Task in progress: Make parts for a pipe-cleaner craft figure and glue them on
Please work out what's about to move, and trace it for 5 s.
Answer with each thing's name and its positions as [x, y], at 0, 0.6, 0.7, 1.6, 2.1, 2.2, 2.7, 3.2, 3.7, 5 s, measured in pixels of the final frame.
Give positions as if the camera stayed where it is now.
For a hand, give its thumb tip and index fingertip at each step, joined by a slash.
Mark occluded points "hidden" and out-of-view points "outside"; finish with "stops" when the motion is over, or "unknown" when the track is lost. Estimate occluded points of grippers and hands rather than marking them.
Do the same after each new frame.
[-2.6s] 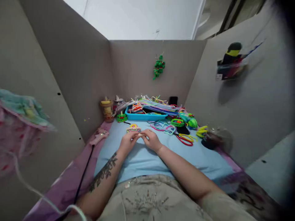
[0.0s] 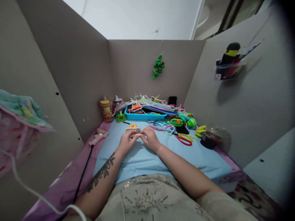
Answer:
left hand: [139, 136]/[138, 134] [139, 136]/[138, 135] [139, 136]/[138, 135] [137, 135]/[137, 134] [132, 132]/[134, 130] [134, 132]/[135, 130] [135, 134]/[137, 132] [135, 134]/[137, 131] [134, 132]/[135, 130] [138, 135]/[138, 133]
right hand: [140, 135]/[140, 135] [140, 135]/[139, 135] [140, 136]/[138, 134] [140, 135]/[140, 135] [144, 132]/[143, 128] [141, 135]/[141, 130] [142, 133]/[141, 133] [142, 133]/[141, 133] [143, 133]/[141, 131] [141, 134]/[141, 134]

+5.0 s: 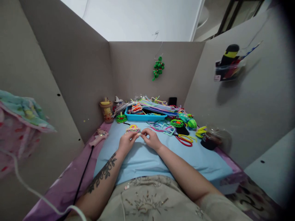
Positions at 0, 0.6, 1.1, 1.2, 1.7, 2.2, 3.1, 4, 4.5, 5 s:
right hand: [141, 135]/[141, 135] [144, 134]/[143, 136] [141, 136]/[139, 135] [141, 136]/[140, 136] [147, 130]/[146, 130] [141, 133]/[139, 132] [141, 134]/[138, 134] [139, 136]/[138, 136] stops

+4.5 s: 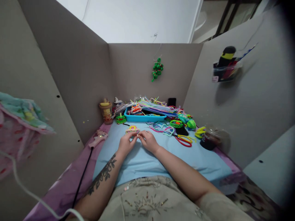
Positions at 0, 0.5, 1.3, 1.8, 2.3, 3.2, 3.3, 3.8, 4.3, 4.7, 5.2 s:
pastel striped pipe-cleaner dome: [132, 129] [132, 129] [132, 129] [132, 129] [132, 129] [134, 125] [135, 126] [135, 128] [136, 126] [136, 124] [136, 122]
pale twisted pipe-cleaner strip: [137, 136] [137, 135] [135, 133] [135, 132] [132, 126] [135, 122] [136, 124] [137, 126] [139, 126] stops
left hand: [137, 137]/[138, 134] [137, 137]/[138, 138] [133, 134]/[133, 134] [134, 134]/[134, 134] [126, 129]/[126, 127] [132, 126]/[131, 123] [133, 125]/[132, 123] [135, 125]/[136, 122] [134, 126]/[135, 122] [135, 127]/[135, 121] [137, 128]/[137, 121]
right hand: [139, 136]/[138, 136] [139, 137]/[136, 137] [139, 139]/[138, 131] [138, 138]/[136, 132] [137, 128]/[138, 130] [142, 125]/[138, 123] [140, 126]/[137, 125] [139, 129]/[137, 129] [141, 127]/[139, 127] stops

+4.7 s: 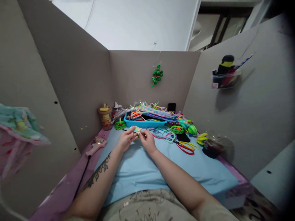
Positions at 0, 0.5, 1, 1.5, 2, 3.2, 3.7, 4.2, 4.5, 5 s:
pastel striped pipe-cleaner dome: [137, 131] [136, 129] [136, 129] [137, 129] [136, 129] [136, 129] [136, 130] [135, 128] [135, 128] [128, 128]
pale twisted pipe-cleaner strip: [139, 133] [141, 132] [141, 132] [141, 132] [141, 132] [141, 131] [141, 131] [139, 132] [139, 131] [132, 135]
left hand: [135, 134]/[136, 128] [138, 135]/[138, 128] [138, 135]/[138, 127] [138, 135]/[138, 127] [138, 135]/[138, 127] [139, 137]/[139, 129] [139, 137]/[139, 129] [136, 134]/[135, 127] [138, 135]/[136, 128] [126, 128]/[124, 125]

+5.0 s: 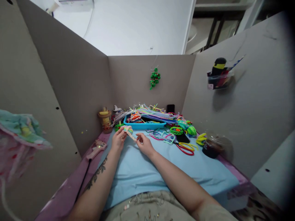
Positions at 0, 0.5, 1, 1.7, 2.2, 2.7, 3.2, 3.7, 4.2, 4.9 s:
left hand: [125, 130]/[124, 128] [132, 137]/[129, 128] [132, 136]/[129, 127] [133, 135]/[127, 127] [136, 137]/[129, 130] [134, 136]/[131, 131] [133, 133]/[129, 128] [129, 132]/[128, 130] stops
right hand: [137, 141]/[136, 135] [144, 134]/[142, 133] [140, 134]/[139, 134] [137, 137]/[137, 137] [137, 139]/[136, 139] [137, 138]/[135, 136] [137, 139]/[136, 136] [140, 136]/[138, 136] [137, 137]/[139, 135] [141, 135]/[139, 136]

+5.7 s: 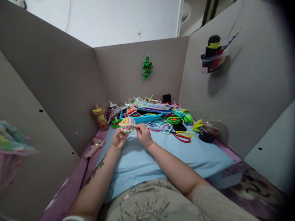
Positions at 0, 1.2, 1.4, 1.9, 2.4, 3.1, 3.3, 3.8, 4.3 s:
left hand: [122, 127]/[123, 123] [123, 128]/[124, 123] [124, 129]/[125, 123] [126, 130]/[128, 123] [124, 128]/[125, 122] [127, 129]/[127, 123] [126, 128]/[126, 122] [126, 128]/[127, 122] [129, 129]/[125, 123]

